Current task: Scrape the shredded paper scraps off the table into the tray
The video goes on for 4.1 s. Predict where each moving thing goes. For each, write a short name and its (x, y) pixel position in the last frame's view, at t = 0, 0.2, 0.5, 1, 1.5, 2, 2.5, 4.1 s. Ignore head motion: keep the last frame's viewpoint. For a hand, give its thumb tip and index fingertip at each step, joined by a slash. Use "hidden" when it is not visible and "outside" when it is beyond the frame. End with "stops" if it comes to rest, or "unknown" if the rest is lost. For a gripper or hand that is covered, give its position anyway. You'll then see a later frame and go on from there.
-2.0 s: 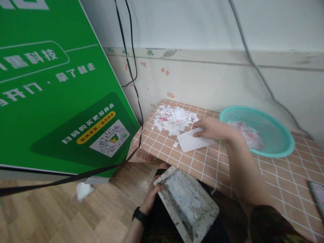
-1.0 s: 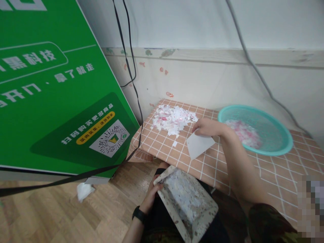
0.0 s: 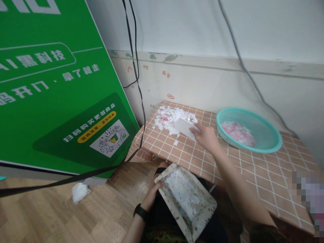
white plastic scraper card: (187, 129) (185, 132) (184, 134) (186, 134) (188, 138) (191, 137) (191, 137) (181, 147)
stained rectangular tray: (186, 199) (186, 199) (185, 200) (183, 196) (179, 192) (179, 190) (175, 184) (167, 186)
right hand: (193, 128)/(192, 127) (193, 132)/(192, 132) (191, 135)/(191, 132) (193, 140)/(191, 139) (196, 141)/(195, 141) (197, 140)/(198, 143) (197, 141)/(197, 142) (189, 152)/(188, 153)

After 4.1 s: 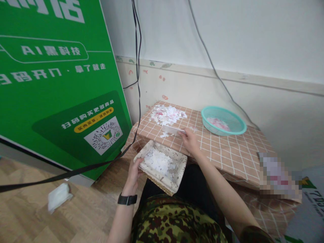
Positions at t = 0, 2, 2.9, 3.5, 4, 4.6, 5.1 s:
white plastic scraper card: (174, 130) (171, 137) (178, 127) (177, 124) (177, 129) (179, 128) (175, 133)
left hand: (143, 158)/(143, 157) (140, 150)/(141, 153) (142, 152)/(142, 153) stops
right hand: (180, 133)/(179, 135) (177, 141)/(176, 142) (182, 129)/(184, 133) (181, 124)/(185, 129) (182, 128)/(189, 134) (184, 128)/(190, 133) (180, 135)/(183, 139)

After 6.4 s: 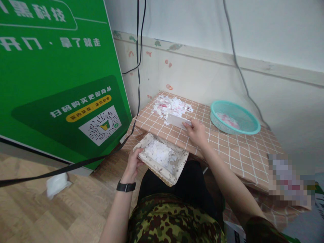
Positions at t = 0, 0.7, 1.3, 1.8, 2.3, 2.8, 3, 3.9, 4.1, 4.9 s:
right hand: (185, 123)/(187, 128) (186, 125)/(192, 132) (188, 125)/(192, 131) (186, 124)/(191, 131) (186, 122)/(189, 128) (185, 120)/(188, 126) (181, 120)/(184, 125) (185, 117)/(188, 121) (185, 117)/(189, 121) (184, 122)/(192, 127)

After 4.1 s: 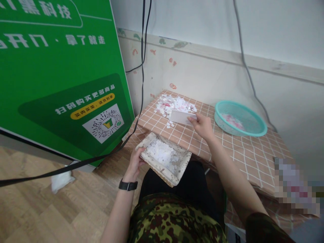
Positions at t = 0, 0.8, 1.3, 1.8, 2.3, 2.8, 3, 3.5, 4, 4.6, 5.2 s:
white plastic scraper card: (183, 117) (182, 124) (183, 126) (183, 133) (182, 130) (184, 130) (178, 131) (184, 131) (180, 132) (174, 136) (177, 136)
right hand: (189, 117)/(192, 121) (188, 122)/(196, 128) (190, 127)/(195, 133) (189, 139)/(186, 136) (187, 136)/(185, 136) (189, 135)/(187, 136) (183, 138)/(181, 135) (188, 137)/(186, 136) (184, 139)/(181, 135) (179, 144)/(174, 137) (181, 143)/(177, 137)

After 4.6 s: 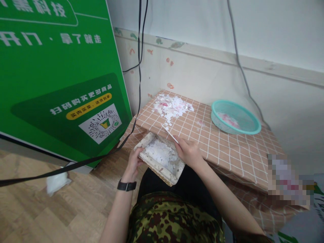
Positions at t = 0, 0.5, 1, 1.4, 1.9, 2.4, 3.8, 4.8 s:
white plastic scraper card: (172, 135) (175, 135) (170, 135) (175, 135) (182, 127) (178, 127) (170, 122) (173, 135)
right hand: (177, 143)/(172, 136) (179, 142)/(174, 136) (179, 144)/(172, 138) (180, 141)/(176, 135) (186, 133)/(185, 130) (182, 133)/(181, 133) (175, 127)/(173, 125) (180, 141)/(174, 137)

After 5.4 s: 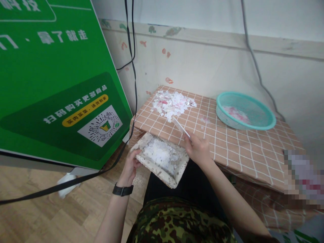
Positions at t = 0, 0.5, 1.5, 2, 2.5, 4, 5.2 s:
white plastic scraper card: (181, 127) (179, 120) (194, 123) (207, 117) (182, 109) (182, 114) (183, 110)
stained rectangular tray: (161, 159) (161, 159) (163, 160) (169, 164) (178, 168) stops
left hand: (141, 151)/(141, 149) (141, 150)/(141, 150) (142, 152)/(142, 151) (149, 158)/(148, 153) (157, 161)/(157, 159) stops
right hand: (187, 137)/(183, 132) (181, 127)/(180, 125) (200, 125)/(198, 129) (210, 119)/(208, 125) (188, 109)/(191, 115) (188, 112)/(189, 116) (189, 109)/(189, 113)

